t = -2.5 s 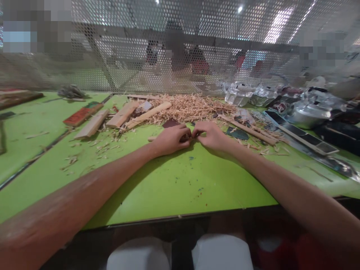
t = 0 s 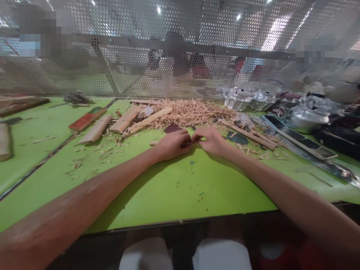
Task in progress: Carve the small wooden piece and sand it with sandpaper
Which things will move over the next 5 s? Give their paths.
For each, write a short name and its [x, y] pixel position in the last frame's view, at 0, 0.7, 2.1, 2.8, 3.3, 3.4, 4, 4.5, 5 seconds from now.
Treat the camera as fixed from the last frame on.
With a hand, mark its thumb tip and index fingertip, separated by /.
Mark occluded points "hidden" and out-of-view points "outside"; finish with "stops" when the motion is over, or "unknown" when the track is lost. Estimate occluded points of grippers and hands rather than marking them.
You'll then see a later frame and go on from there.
left hand: [188, 146]/[188, 145] [189, 143]/[188, 142] [188, 138]/[188, 137] [187, 140]/[187, 143] [188, 140]/[187, 143] [188, 140]/[187, 143] [188, 140]/[188, 142] [189, 142]/[187, 145] [189, 141]/[185, 146]
right hand: [194, 141]/[193, 146] [198, 140]/[194, 142] [194, 136]/[190, 136] [193, 136]/[188, 135] [190, 139]/[189, 140] [191, 139]/[189, 140] [191, 140]/[187, 141] [191, 137]/[189, 140] [191, 139]/[190, 142]

